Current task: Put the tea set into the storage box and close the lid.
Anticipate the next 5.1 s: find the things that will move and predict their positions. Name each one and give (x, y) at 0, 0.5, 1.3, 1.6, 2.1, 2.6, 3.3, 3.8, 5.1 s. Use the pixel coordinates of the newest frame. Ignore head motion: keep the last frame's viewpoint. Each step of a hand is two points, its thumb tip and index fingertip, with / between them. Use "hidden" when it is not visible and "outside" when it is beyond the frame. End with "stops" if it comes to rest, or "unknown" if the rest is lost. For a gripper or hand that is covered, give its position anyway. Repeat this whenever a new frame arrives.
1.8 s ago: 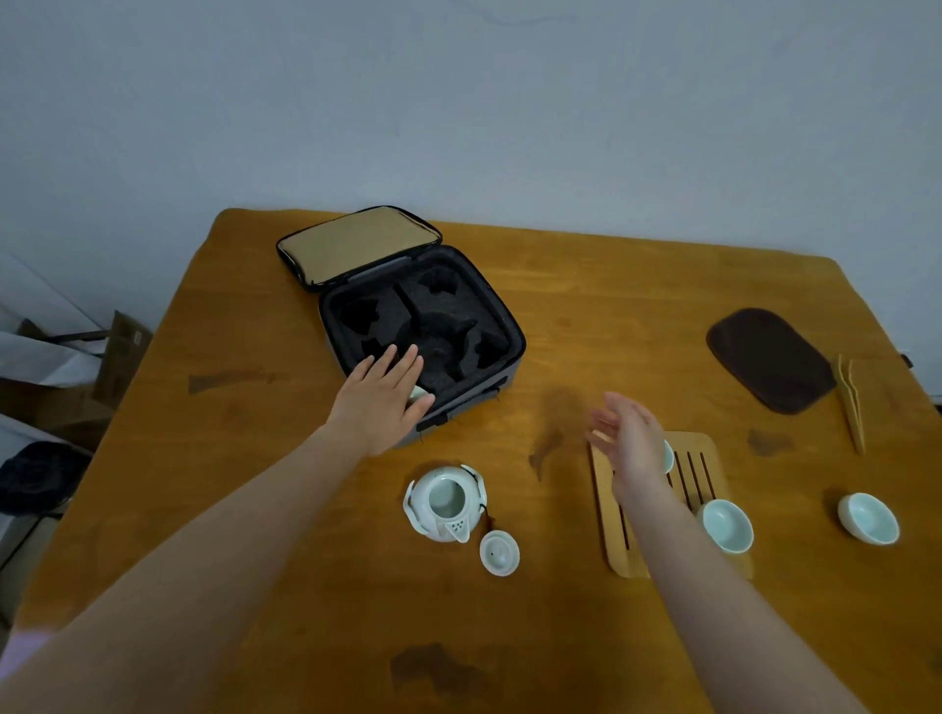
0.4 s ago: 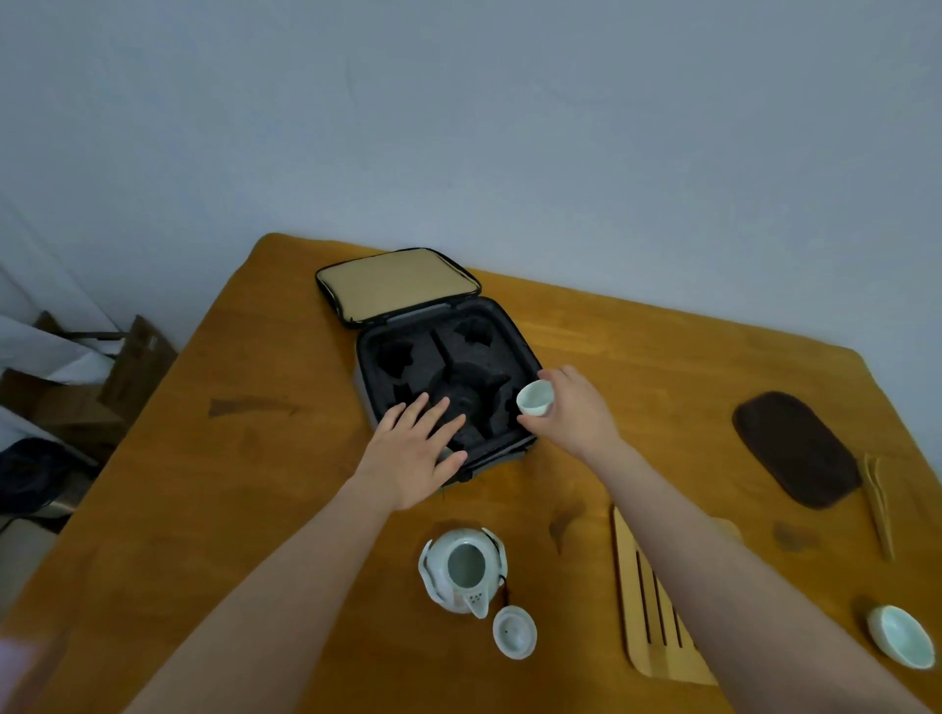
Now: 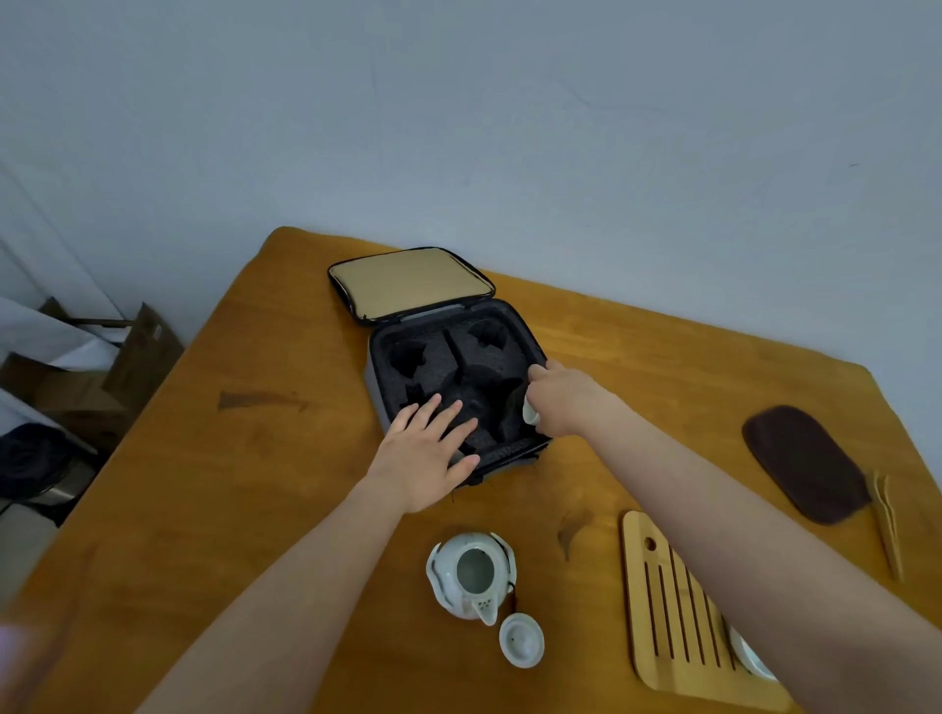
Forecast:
small white teacup: (751, 657) (751, 657) (751, 657) (751, 657) (770, 660) (787, 663) (827, 679) (832, 687) (415, 357)
small white teacup: (910, 659) (910, 659) (910, 659) (910, 659) (910, 659) (910, 659) (904, 657) (840, 638) (520, 414)
left hand: (482, 451)/(477, 410) (478, 451)/(477, 411) (480, 453)/(477, 414) (479, 454)/(476, 415) (514, 461)/(513, 415) (722, 641)/(728, 565) (768, 674)/(765, 601) (775, 673)/(756, 602) (400, 378)/(417, 328)
right hand: (544, 415)/(541, 407) (526, 431)/(528, 385) (550, 421)/(537, 434) (580, 443)/(572, 430) (744, 601)/(754, 571) (722, 643)/(752, 592) (882, 661)/(909, 616) (818, 648)/(842, 610) (499, 428)/(527, 379)

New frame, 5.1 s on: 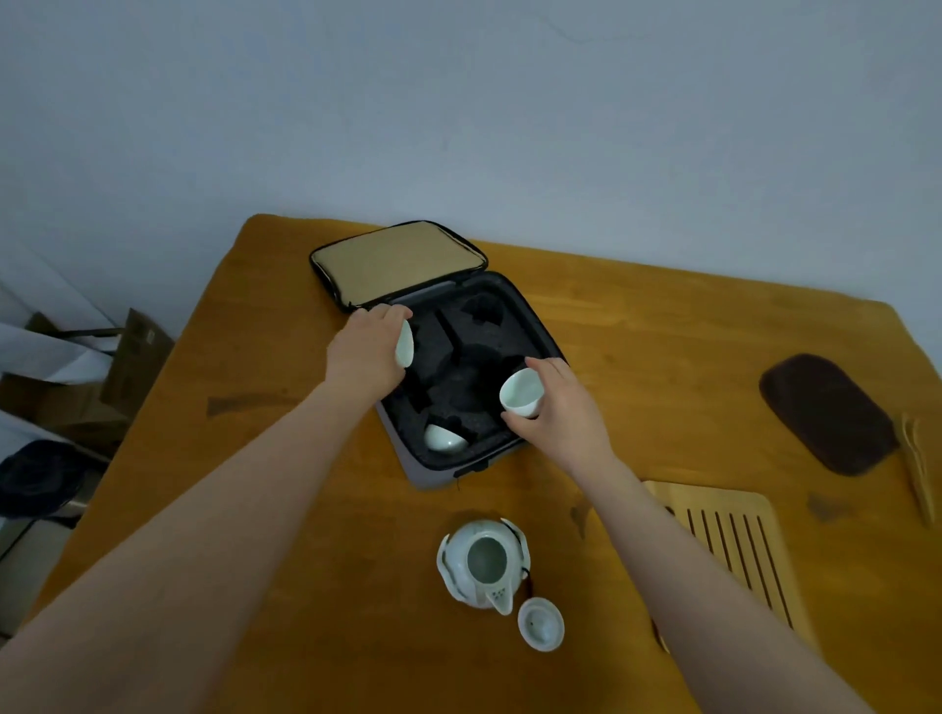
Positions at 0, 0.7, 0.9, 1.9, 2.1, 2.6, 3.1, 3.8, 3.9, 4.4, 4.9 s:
small white teacup: (523, 393) (514, 351) (509, 334) (475, 309) (469, 304) (469, 306) (469, 307) (469, 313) (469, 313) (471, 313) (482, 319)
left hand: (393, 366)/(405, 311) (399, 369)/(402, 310) (407, 370)/(403, 317) (417, 364)/(407, 325) (418, 365)/(406, 329) (418, 363)/(410, 330) (418, 363)/(410, 328) (418, 363)/(411, 328) (417, 362)/(410, 327) (414, 364)/(410, 328) (444, 432)/(442, 381)
right hand: (502, 410)/(527, 355) (502, 373)/(526, 308) (503, 358)/(529, 297) (489, 335)/(460, 289) (473, 335)/(461, 294) (487, 309)/(479, 289) (480, 307)/(477, 296) (475, 309)/(475, 315) (475, 309)/(479, 317) (474, 328)/(476, 330) (499, 420)/(504, 383)

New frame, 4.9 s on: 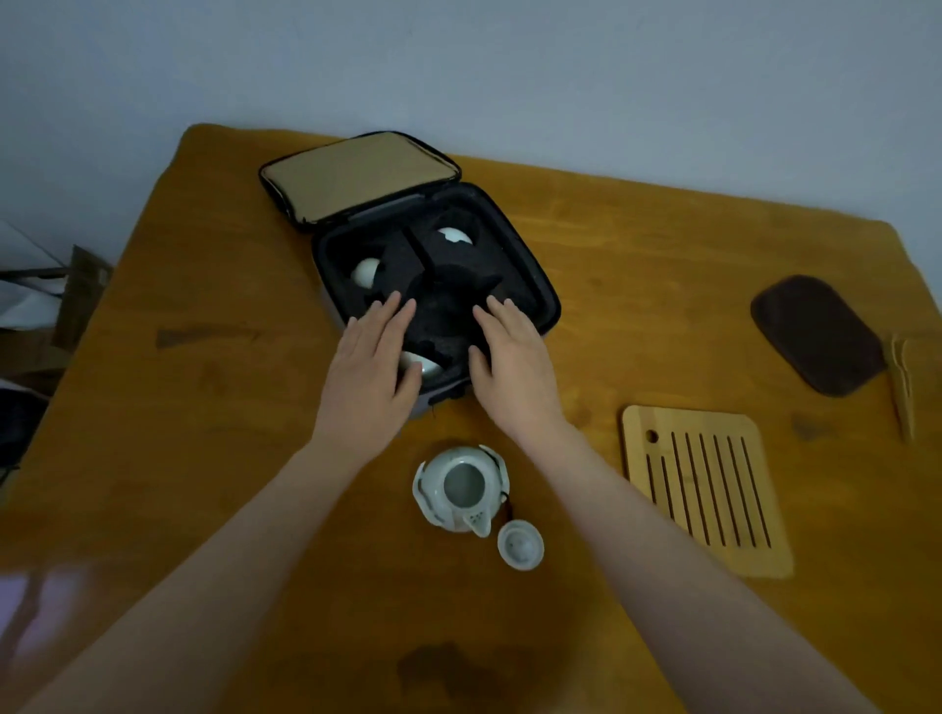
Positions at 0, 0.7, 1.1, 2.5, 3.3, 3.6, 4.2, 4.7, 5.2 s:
white ceramic teapot: (461, 490) (461, 490) (463, 488) (451, 494) (459, 487) (467, 481) (464, 310) (448, 301) (447, 313)
white teapot lid: (520, 545) (521, 548) (531, 548) (454, 482) (454, 303) stops
left hand: (414, 358)/(409, 302) (464, 531)/(473, 476) (512, 578)/(518, 531) (442, 481)/(438, 486) (429, 485)/(425, 495) (431, 474)/(422, 476) (429, 304)/(429, 323) (418, 313)/(422, 326) (403, 320)/(401, 330)
right hand: (475, 345)/(480, 305) (520, 551)/(537, 522) (527, 535)/(532, 522) (474, 474)/(475, 473) (499, 459)/(501, 468) (511, 458)/(501, 472) (511, 274)/(513, 306) (482, 267)/(491, 287) (490, 291)/(491, 295)

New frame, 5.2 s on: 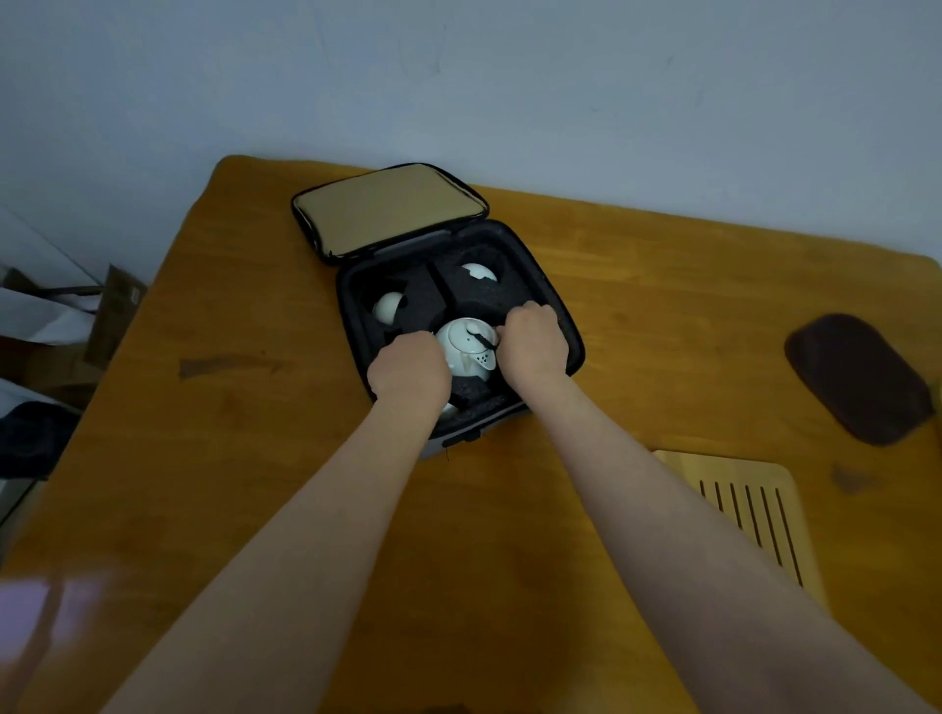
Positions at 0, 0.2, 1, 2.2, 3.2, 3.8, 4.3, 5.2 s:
slotted bamboo tea tray: (745, 527) (745, 527) (745, 527) (745, 527) (749, 501) (460, 316) (448, 323) hidden
left hand: (423, 355)/(420, 365) (425, 361)/(425, 368) (453, 350)/(449, 332) (623, 470)/(624, 426) (734, 515)/(714, 468) (430, 353)/(430, 320) (446, 374)/(418, 342) (853, 417)/(828, 394)
right hand: (511, 326)/(512, 330) (514, 338)/(510, 332) (479, 337)/(490, 336) (670, 461)/(668, 430) (817, 515)/(853, 471) (522, 297)/(531, 273) (511, 319)/(519, 298) outside

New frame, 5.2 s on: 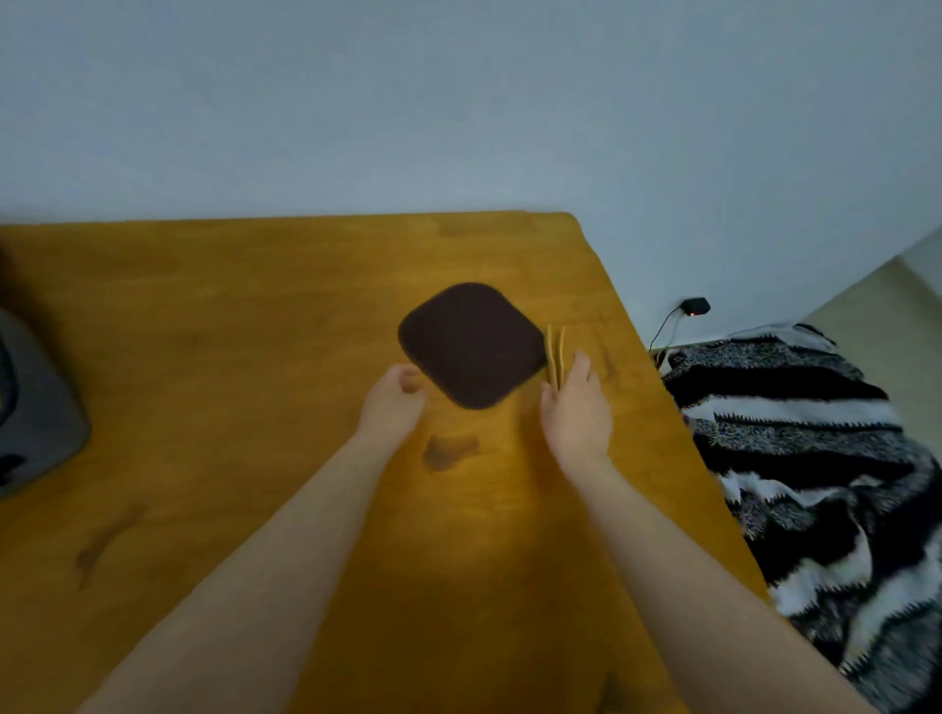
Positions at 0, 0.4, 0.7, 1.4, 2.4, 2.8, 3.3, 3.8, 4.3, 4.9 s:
dark brown tea cloth: (473, 345) (484, 336) (487, 338) (279, 350) outside outside outside outside outside outside
bamboo tea tongs: (556, 368) (561, 371) (548, 364) (356, 342) outside outside outside outside outside outside
left hand: (427, 391)/(418, 371) (473, 369)/(422, 324) (469, 365)/(436, 314) (260, 329)/(262, 299) outside outside outside outside outside outside
right hand: (548, 383)/(577, 356) (565, 393)/(571, 389) (554, 388)/(556, 382) (345, 372)/(364, 362) outside outside outside outside outside outside

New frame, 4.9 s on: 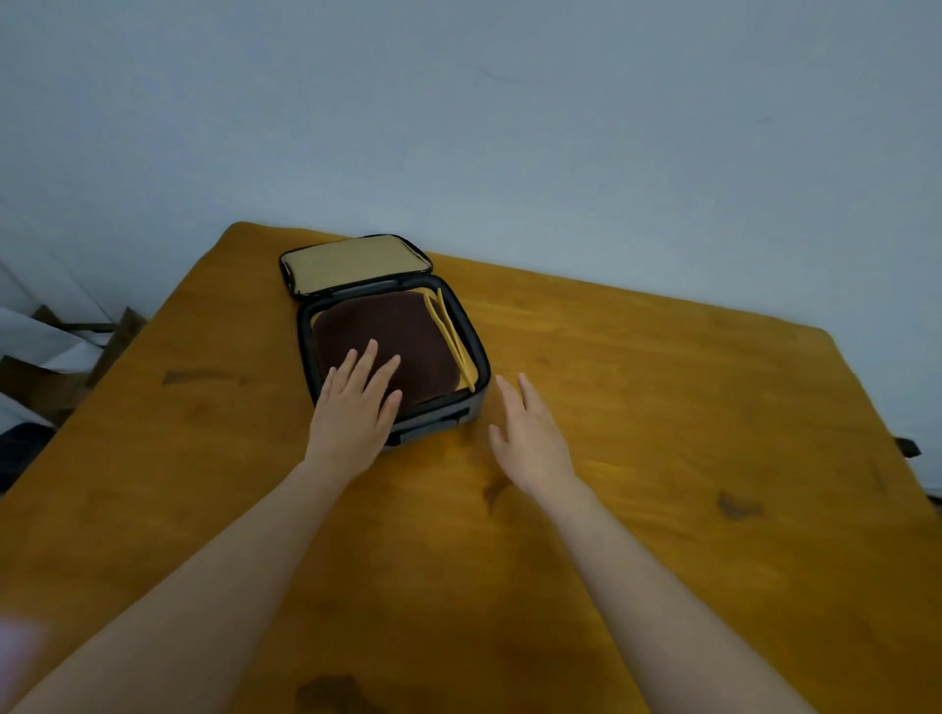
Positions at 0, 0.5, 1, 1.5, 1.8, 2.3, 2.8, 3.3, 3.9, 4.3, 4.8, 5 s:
left hand: (396, 391)/(392, 354) (376, 389)/(367, 350) (330, 313)/(311, 286) (312, 269)/(260, 264) (300, 254)/(295, 251) (306, 290)/(306, 284) (270, 308)/(298, 293) (304, 302)/(329, 302) (299, 299)/(303, 310) (258, 346)/(272, 341) (308, 439)/(315, 436) (340, 442)/(340, 451)
right hand: (494, 420)/(502, 369) (461, 418)/(461, 372) (371, 385)/(387, 349) (370, 396)/(384, 358) (367, 394)/(384, 357) (431, 321)/(464, 277) (382, 339)/(400, 317) (386, 360)/(406, 324) stops

